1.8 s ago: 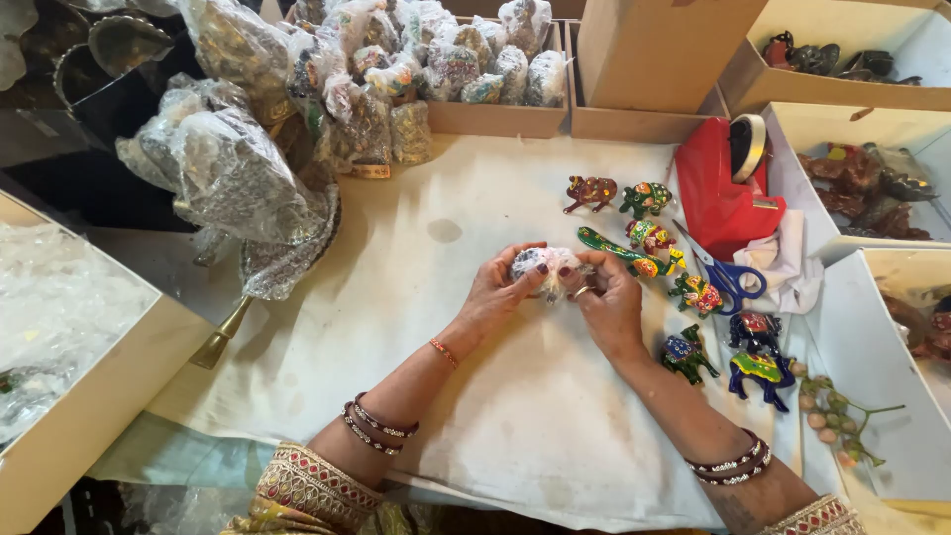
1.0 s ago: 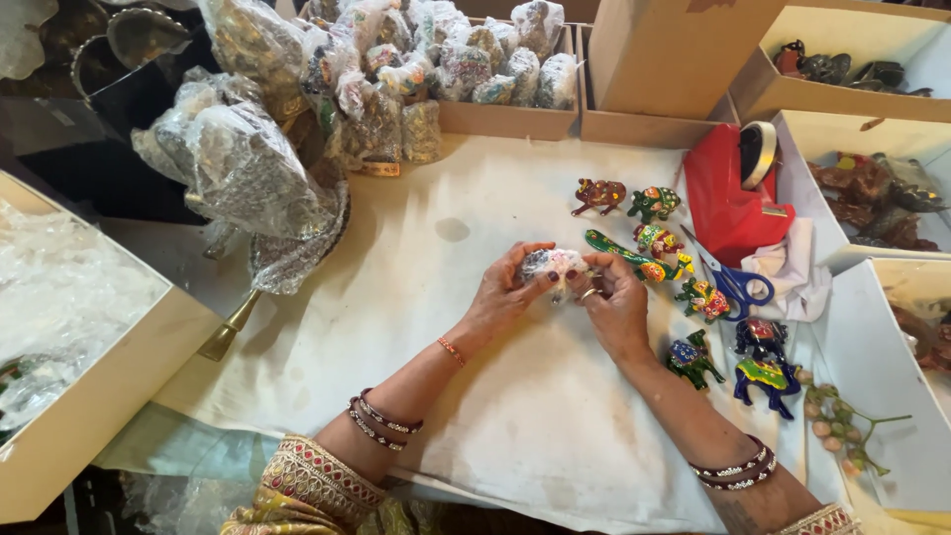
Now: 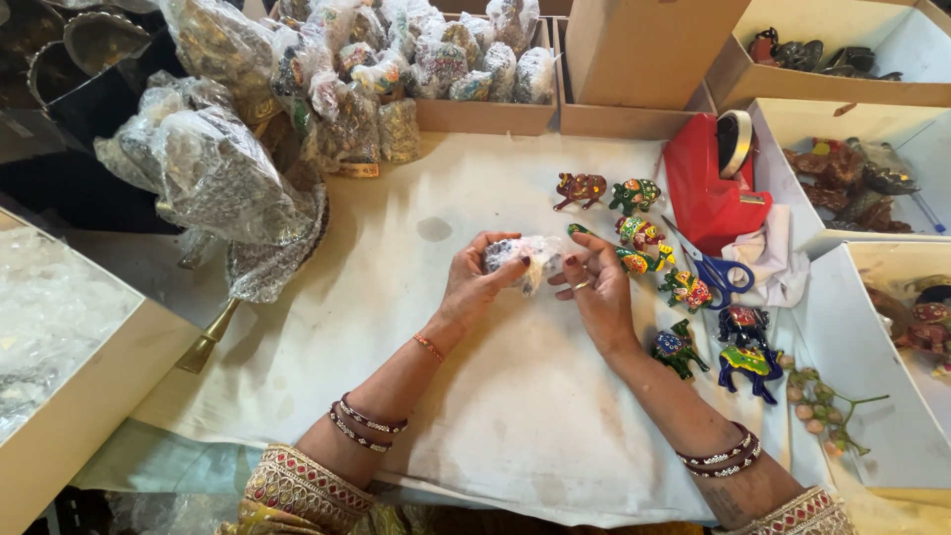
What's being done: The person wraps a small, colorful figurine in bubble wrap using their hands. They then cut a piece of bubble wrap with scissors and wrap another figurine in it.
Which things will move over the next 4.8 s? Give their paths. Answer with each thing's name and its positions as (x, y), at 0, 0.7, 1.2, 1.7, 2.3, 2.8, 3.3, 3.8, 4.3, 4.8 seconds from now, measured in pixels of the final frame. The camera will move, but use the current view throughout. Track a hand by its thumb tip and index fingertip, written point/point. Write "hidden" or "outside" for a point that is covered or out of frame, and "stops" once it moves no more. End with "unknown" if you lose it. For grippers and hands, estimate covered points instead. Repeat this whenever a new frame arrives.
left hand: (524, 262)/(520, 240) (537, 278)/(531, 232) (543, 293)/(548, 258) (543, 291)/(551, 250) (529, 269)/(513, 249) (531, 273)/(531, 254) (509, 248)/(533, 250) (531, 271)/(537, 248) (532, 275)/(540, 254) (541, 283)/(543, 253)
right hand: (567, 258)/(573, 236) (552, 271)/(563, 243) (553, 275)/(562, 245) (554, 270)/(555, 258) (529, 295)/(542, 253) (543, 289)/(539, 252) (544, 285)/(540, 261) (547, 283)/(548, 244) (545, 287)/(554, 262) (548, 287)/(554, 267)

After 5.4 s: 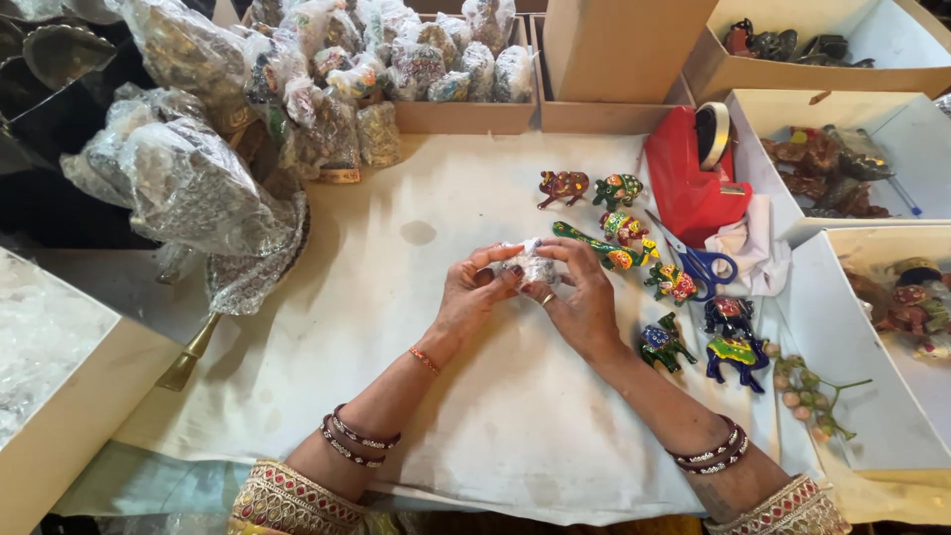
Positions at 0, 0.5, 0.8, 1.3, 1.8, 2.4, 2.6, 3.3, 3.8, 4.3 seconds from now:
strip of clear tape: hidden hidden hidden hidden hidden hidden hidden (719, 170) (735, 178) (731, 218)
right hand: (523, 285)/(538, 250) (536, 273)/(543, 238) (535, 280)/(529, 259) (535, 277)/(532, 267) (564, 260)/(561, 253) (761, 183)/(765, 181) (742, 185)/(746, 181) (719, 175)/(718, 180) (740, 184)/(737, 189) (729, 215)/(726, 224)

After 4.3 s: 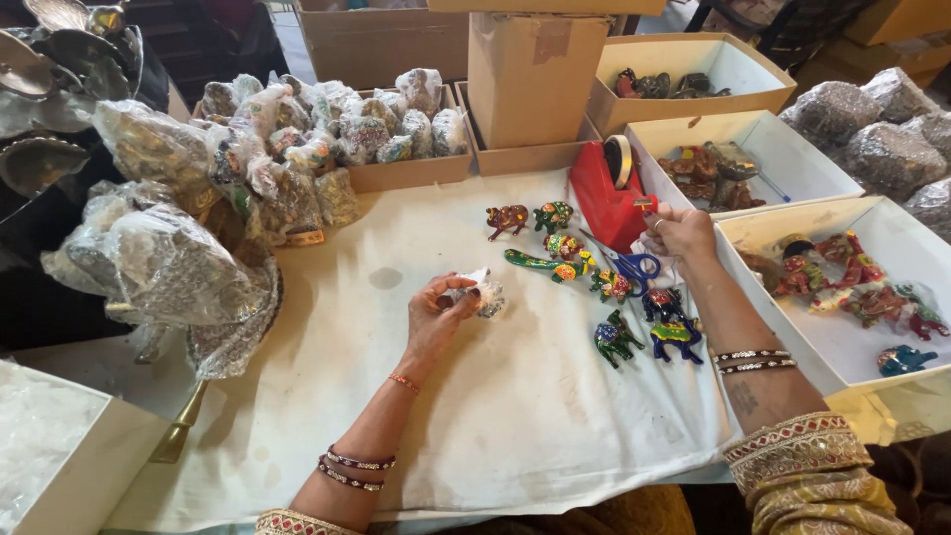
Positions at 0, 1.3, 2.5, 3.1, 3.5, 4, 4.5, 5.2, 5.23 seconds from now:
small colorful figurine in bubble wrap: (477, 294) (471, 289) (474, 291) (473, 290) (471, 289) (472, 291) (471, 289) (463, 275) (462, 276)
strip of clear tape: (651, 218) (482, 281) hidden hidden hidden hidden hidden hidden hidden
left hand: (474, 294)/(474, 286) (479, 299)/(465, 268) (481, 311)/(478, 282) (472, 301)/(475, 279) (470, 301)/(471, 280) (467, 303)/(470, 278) (468, 302)/(469, 276) (448, 278)/(451, 264) (449, 278)/(452, 264)
right hand: (648, 217)/(648, 225) (483, 283)/(487, 295) (487, 296)/(500, 307) (485, 292)/(495, 307) (481, 297)/(498, 317) (482, 304)/(497, 313) (481, 308)/(498, 313) (478, 300)/(497, 279) (478, 301)/(496, 273)

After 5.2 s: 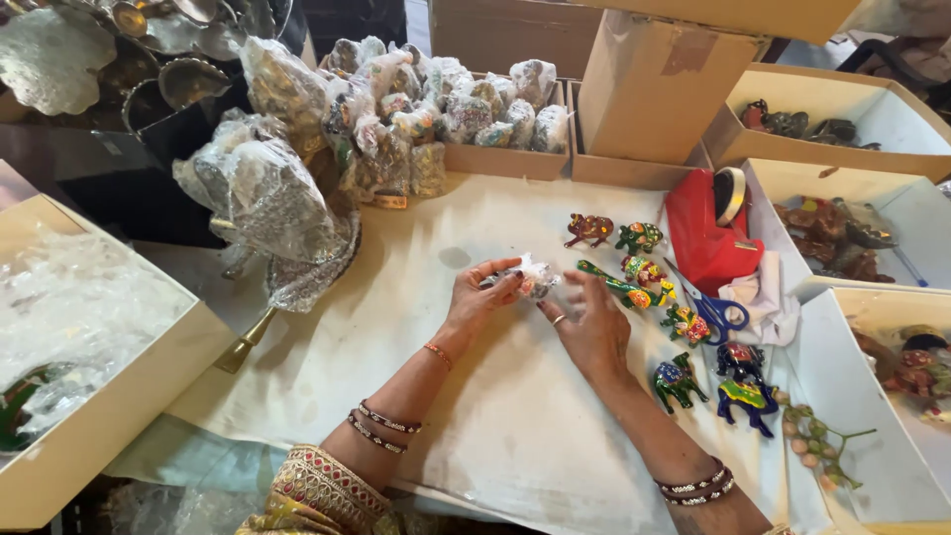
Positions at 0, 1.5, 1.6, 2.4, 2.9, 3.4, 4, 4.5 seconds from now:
small colorful figurine in bubble wrap: (528, 276) (536, 289) (538, 288) (543, 286) (495, 246) (486, 251) (412, 157) (392, 76)
left hand: (515, 275)/(520, 262) (512, 270)/(514, 268) (514, 269)/(517, 271) (520, 275)/(527, 275) (474, 243)/(478, 243) (475, 246)/(473, 245) (383, 154)/(385, 163) (364, 70)/(367, 79)
right hand: (539, 307)/(565, 283) (542, 301)/(545, 274) (544, 298)/(547, 275) (558, 284)/(544, 281) (564, 279)/(551, 274) (522, 313)/(528, 314) (531, 314)/(533, 310) (532, 318)/(536, 315)

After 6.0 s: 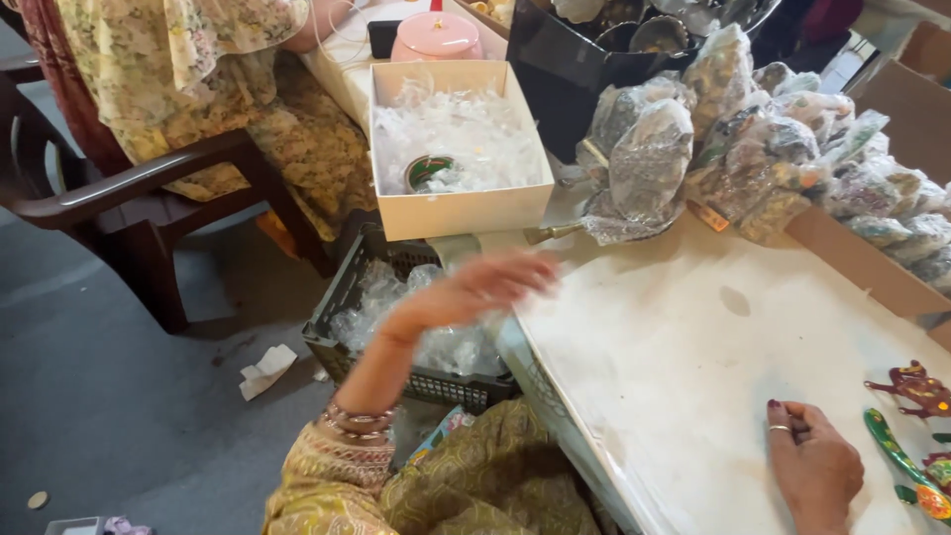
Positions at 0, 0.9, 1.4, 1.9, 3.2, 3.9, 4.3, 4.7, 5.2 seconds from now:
long piece of bubble wrap: hidden hidden hidden hidden (634, 335) (643, 378) (685, 390) (695, 387) (671, 386)
small scrap of bubble wrap: hidden hidden hidden hidden (522, 298) (515, 317) (441, 315) (370, 275) hidden
left hand: (519, 303)/(546, 284) (425, 346)/(420, 334) (428, 306)/(416, 284) (428, 318)/(416, 316) (652, 375)/(654, 360) (512, 344)/(511, 322) (428, 307)/(426, 307) (385, 280)/(380, 279) (432, 364)/(433, 339)
right hand: (776, 407)/(784, 414) (767, 409)/(778, 414) (759, 407)/(768, 411) (764, 404)/(772, 411) (708, 416)/(762, 381) (690, 410)/(705, 407) (716, 410)/(728, 407) (720, 406)/(733, 412) (705, 406)/(715, 417)

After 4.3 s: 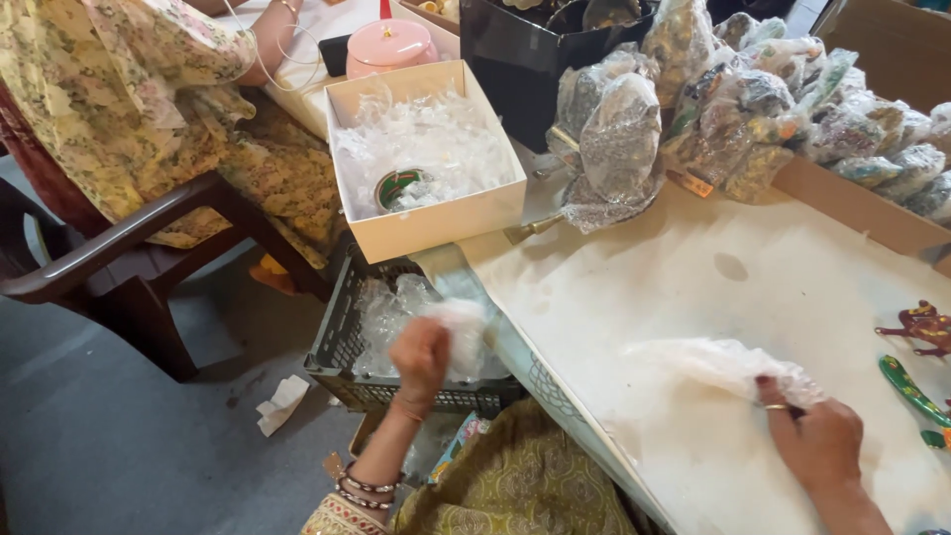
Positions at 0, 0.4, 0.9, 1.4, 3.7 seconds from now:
long piece of bubble wrap: (724, 369) (733, 363) (708, 366) (787, 350) (716, 367)
small scrap of bubble wrap: (459, 333) (378, 298) hidden hidden hidden
left hand: (444, 326)/(442, 327) (394, 302)/(388, 301) (458, 383)/(454, 356) (726, 373)/(752, 340) unknown
right hand: (761, 385)/(772, 380) (763, 380)/(777, 383) (748, 383)/(760, 392) (839, 387)/(810, 406) (760, 395)/(762, 415)

